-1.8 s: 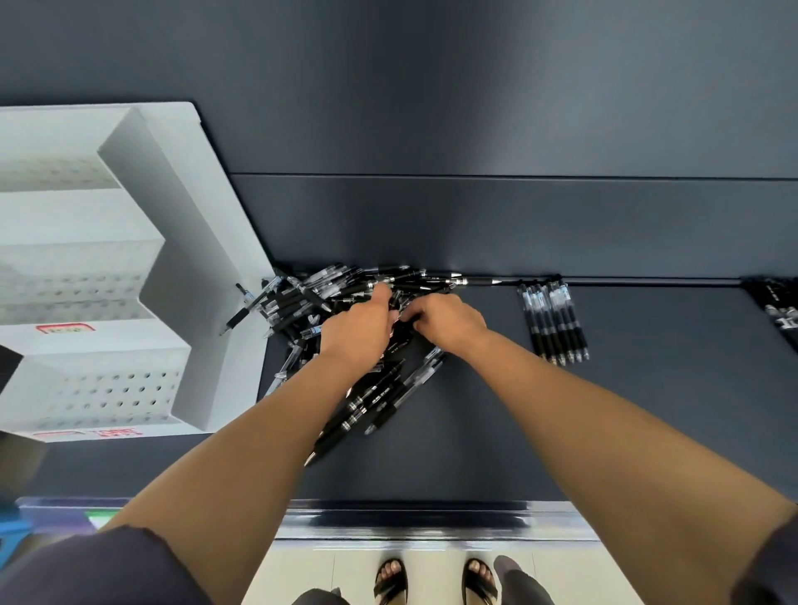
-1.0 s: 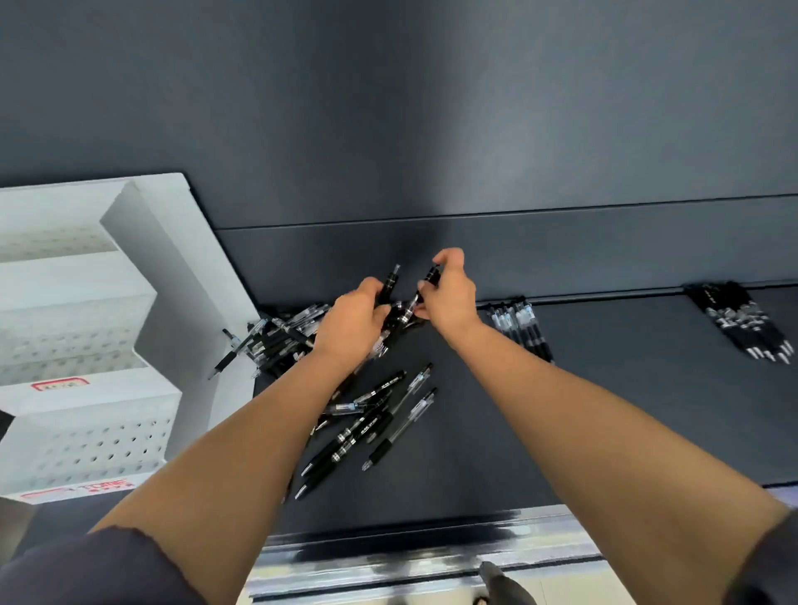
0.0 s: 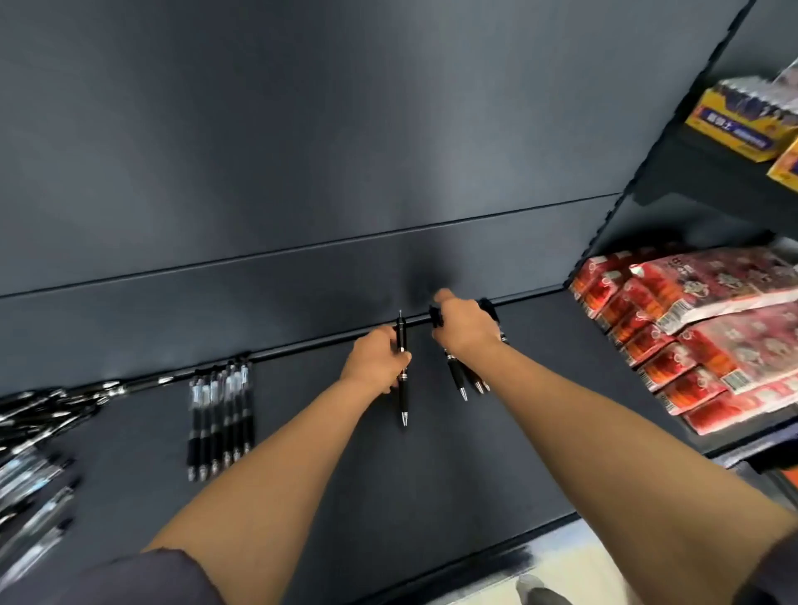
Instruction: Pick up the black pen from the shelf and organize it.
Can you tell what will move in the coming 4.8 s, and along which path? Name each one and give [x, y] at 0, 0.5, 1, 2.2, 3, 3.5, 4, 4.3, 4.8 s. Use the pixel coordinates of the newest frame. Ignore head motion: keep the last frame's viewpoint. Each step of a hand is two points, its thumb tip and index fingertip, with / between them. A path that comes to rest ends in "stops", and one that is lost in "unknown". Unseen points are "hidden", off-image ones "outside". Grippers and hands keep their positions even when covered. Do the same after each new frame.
black pen with silver bands: [403, 368] [440, 374] [454, 370] hidden hidden hidden hidden hidden hidden
clear pen with black grip: [12, 585] [12, 585] [12, 585] [12, 585] [49, 569] [80, 539] [76, 540] [113, 456] [212, 412]
clear pen with black grip: outside outside outside outside [27, 536] [46, 520] [56, 519] [76, 483] [202, 441]
clear pen with black grip: hidden hidden hidden hidden hidden hidden hidden outside [170, 448]
left hand: [405, 351]/[403, 350] [437, 348]/[428, 335] [437, 350]/[432, 341] outside outside/[33, 454] outside/[26, 451] outside/[28, 456] outside/[34, 431] [173, 416]/[180, 407]
right hand: [445, 329]/[440, 305] [457, 316]/[463, 299] [460, 317]/[458, 302] [26, 511]/[30, 501] [38, 510]/[61, 478] [67, 478]/[73, 466] [73, 476]/[74, 451] [118, 441]/[106, 409] [221, 404]/[215, 401]

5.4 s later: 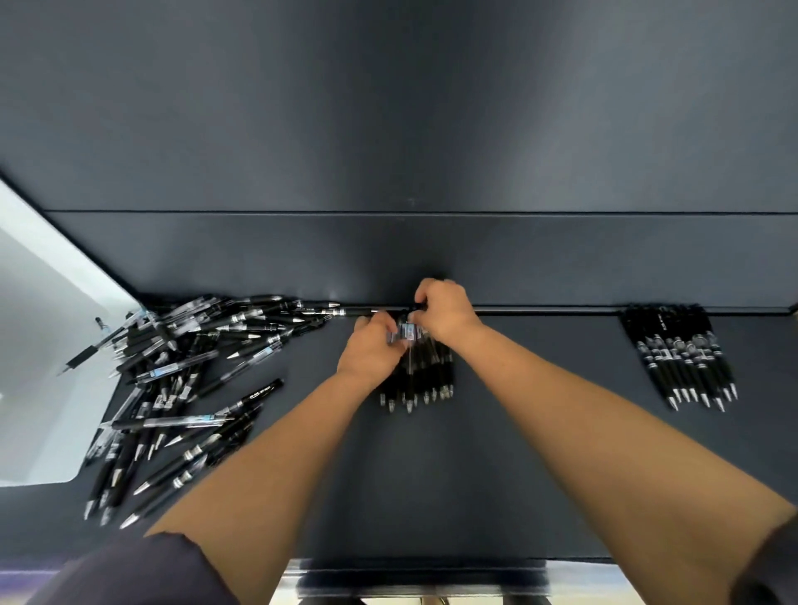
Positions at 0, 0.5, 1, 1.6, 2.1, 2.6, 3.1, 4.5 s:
clear pen with black grip: hidden hidden hidden hidden hidden hidden [231, 317] [426, 350]
black pen with silver bands: hidden hidden hidden hidden hidden [278, 323] [314, 325] [497, 345]
left hand: [403, 339]/[395, 334] [407, 344]/[398, 340] [413, 338]/[401, 332] [263, 343]/[262, 341] [194, 357]/[220, 343] [209, 328]/[220, 314] [239, 335]/[256, 331] [456, 340]/[446, 322]
right hand: [413, 313]/[416, 301] [434, 334]/[448, 325] [445, 326]/[445, 316] [281, 326]/[289, 324] [279, 339]/[281, 323] [288, 326]/[298, 327] [301, 311]/[311, 306] [497, 335]/[491, 309]

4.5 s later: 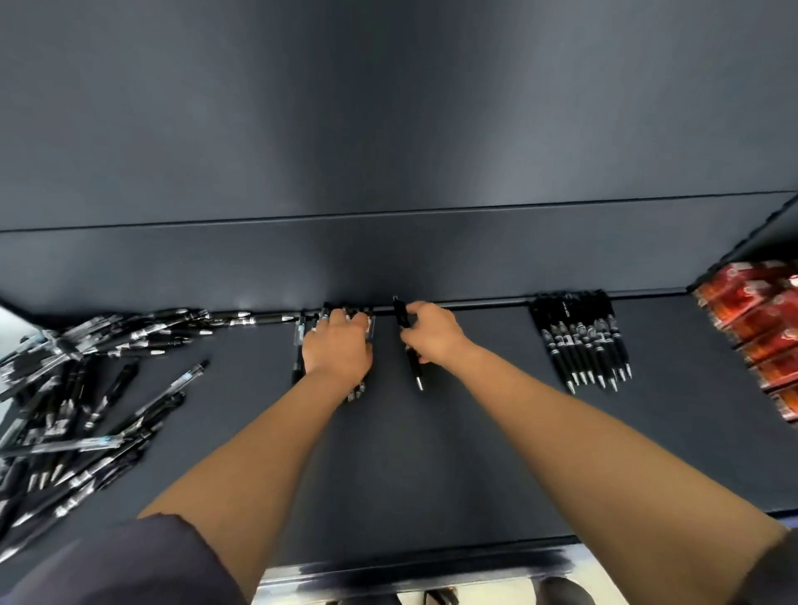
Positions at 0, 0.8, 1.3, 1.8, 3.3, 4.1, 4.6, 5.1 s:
black pen with silver bands: [408, 343] [555, 351] hidden hidden hidden hidden hidden hidden
black pen with silver bands: hidden hidden hidden hidden hidden [165, 343] [279, 351] [460, 354]
black pen with silver bands: hidden hidden hidden hidden hidden [210, 339] [332, 340] [514, 331]
left hand: [365, 341]/[358, 323] [503, 317]/[502, 315] [461, 302]/[460, 298] [261, 304]/[258, 307] [150, 332]/[155, 320] [168, 335]/[170, 335] [285, 345]/[280, 342] [463, 345]/[461, 346]
right hand: [404, 333]/[403, 307] [569, 334]/[571, 316] [503, 294]/[506, 284] [273, 291]/[288, 291] [229, 321]/[231, 307] [202, 334]/[207, 329] [332, 340]/[336, 336] [518, 327]/[521, 328]

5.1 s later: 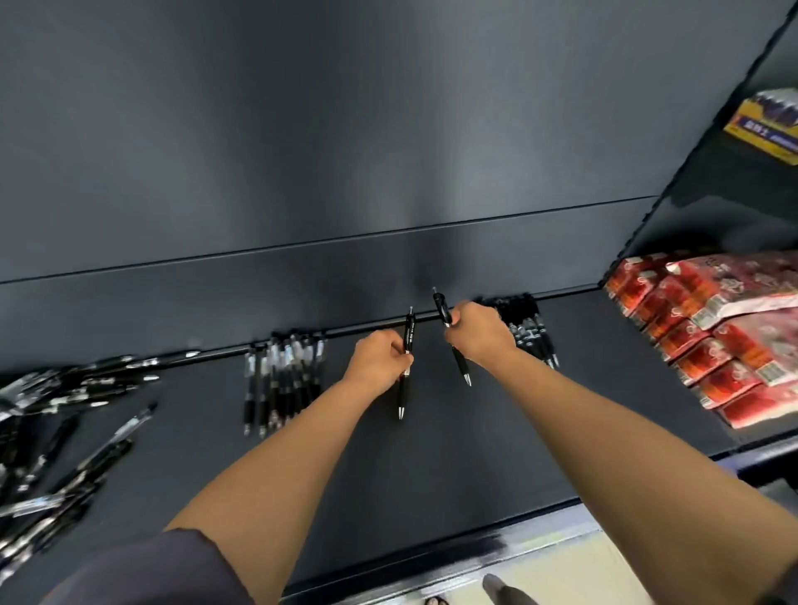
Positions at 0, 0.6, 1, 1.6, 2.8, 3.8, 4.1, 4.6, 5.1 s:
black pen with silver bands: [405, 363] [469, 355] [485, 356] hidden hidden hidden hidden hidden hidden
black pen with silver bands: [451, 337] [512, 339] hidden hidden hidden hidden hidden hidden hidden
bunch of black pens: hidden hidden hidden hidden [51, 528] [99, 440] [105, 436] [121, 429] [143, 413]
black pen with silver bands: hidden hidden hidden hidden [28, 564] [46, 570] [116, 475] [130, 442] [138, 450]
left hand: [408, 355]/[405, 356] [466, 342]/[462, 337] [471, 349]/[473, 345] [246, 348]/[243, 349] [72, 454]/[72, 434] [62, 451]/[80, 440] [79, 445]/[86, 438] [112, 437]/[95, 419] [141, 419]/[126, 428]
right hand: [455, 333]/[457, 332] [522, 325]/[519, 325] [497, 314]/[492, 306] [269, 334]/[282, 326] [91, 500]/[83, 482] [87, 518]/[73, 506] [159, 416]/[143, 415] [156, 434]/[156, 413] [148, 418]/[156, 404]

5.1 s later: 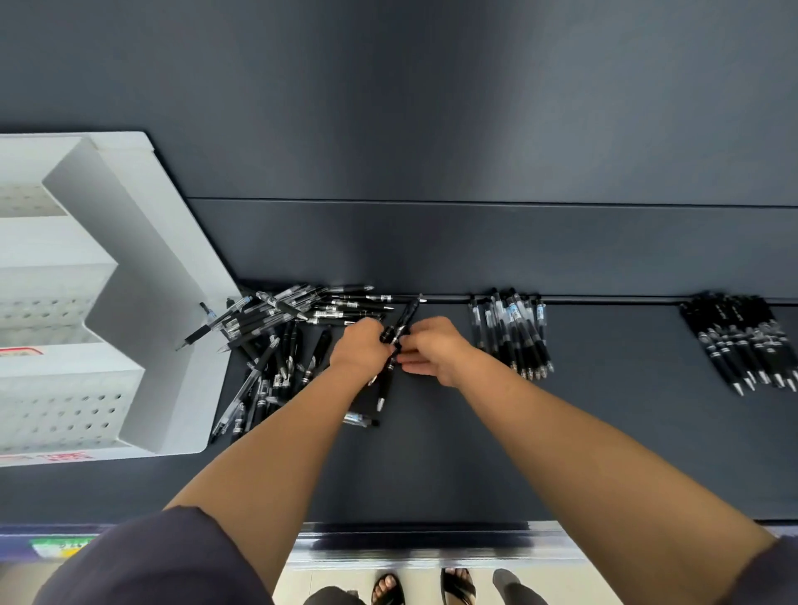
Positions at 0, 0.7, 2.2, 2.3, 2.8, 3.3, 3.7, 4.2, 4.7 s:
bunch of black pens: [394, 339] [346, 329] [702, 339] [711, 334] [678, 351] [706, 354] hidden hidden hidden
black pen with silver bands: [388, 371] [383, 361] [747, 343] hidden hidden hidden hidden hidden hidden
left hand: [390, 344]/[381, 349] [345, 337]/[343, 330] [720, 332]/[726, 329] [728, 336]/[734, 333] [685, 332]/[664, 286] [707, 341]/[696, 315] [632, 299]/[616, 293] [397, 322]/[390, 317] [308, 327]/[305, 303]
right hand: [400, 344]/[401, 334] [381, 351]/[391, 325] [767, 328]/[777, 332] [767, 326]/[781, 333] [752, 323]/[752, 304] [752, 328]/[746, 308] [647, 303]/[644, 294] [428, 330]/[431, 332] [347, 322]/[342, 316]

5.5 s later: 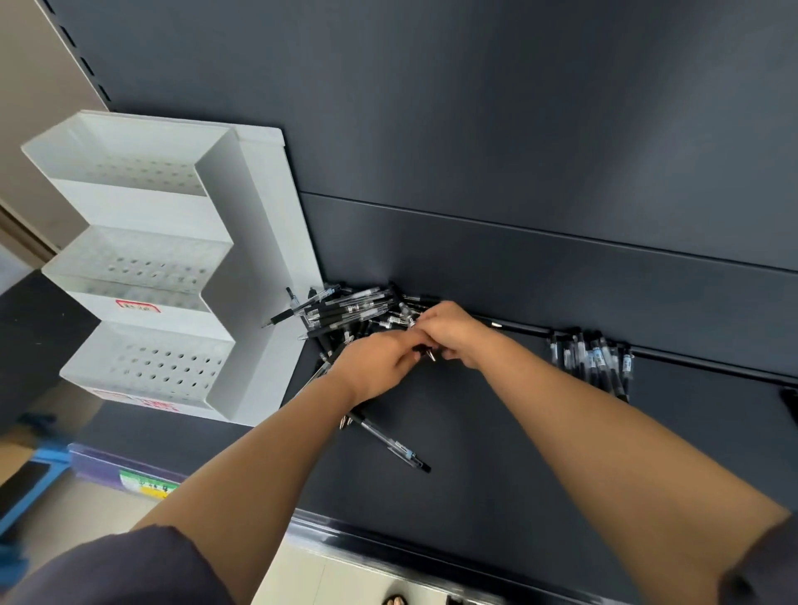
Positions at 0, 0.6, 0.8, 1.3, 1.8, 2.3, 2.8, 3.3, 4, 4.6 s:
black pen with silver bands: [418, 332] [421, 325] [428, 309] [537, 322] [640, 385] [706, 390] [714, 383] [689, 385] outside outside
black pen with silver bands: hidden hidden hidden [507, 352] [629, 385] [695, 393] [703, 387] [681, 388] [781, 411] outside
bunch of clear pens with black grips: hidden hidden hidden [487, 367] [584, 400] [586, 393] [588, 395] [570, 380] hidden hidden
left hand: [415, 352]/[428, 343] [360, 319]/[375, 297] [363, 307]/[382, 291] [518, 337]/[526, 331] [606, 362]/[615, 368] [602, 384]/[592, 359] [605, 357]/[604, 371] [598, 354]/[583, 316] [706, 390]/[709, 375] outside
right hand: [421, 335]/[417, 335] [422, 340]/[432, 337] [429, 330]/[440, 328] [522, 336]/[518, 337] [623, 384]/[618, 397] [695, 394]/[695, 405] [703, 389]/[703, 398] [681, 391]/[683, 401] [784, 419]/outside outside

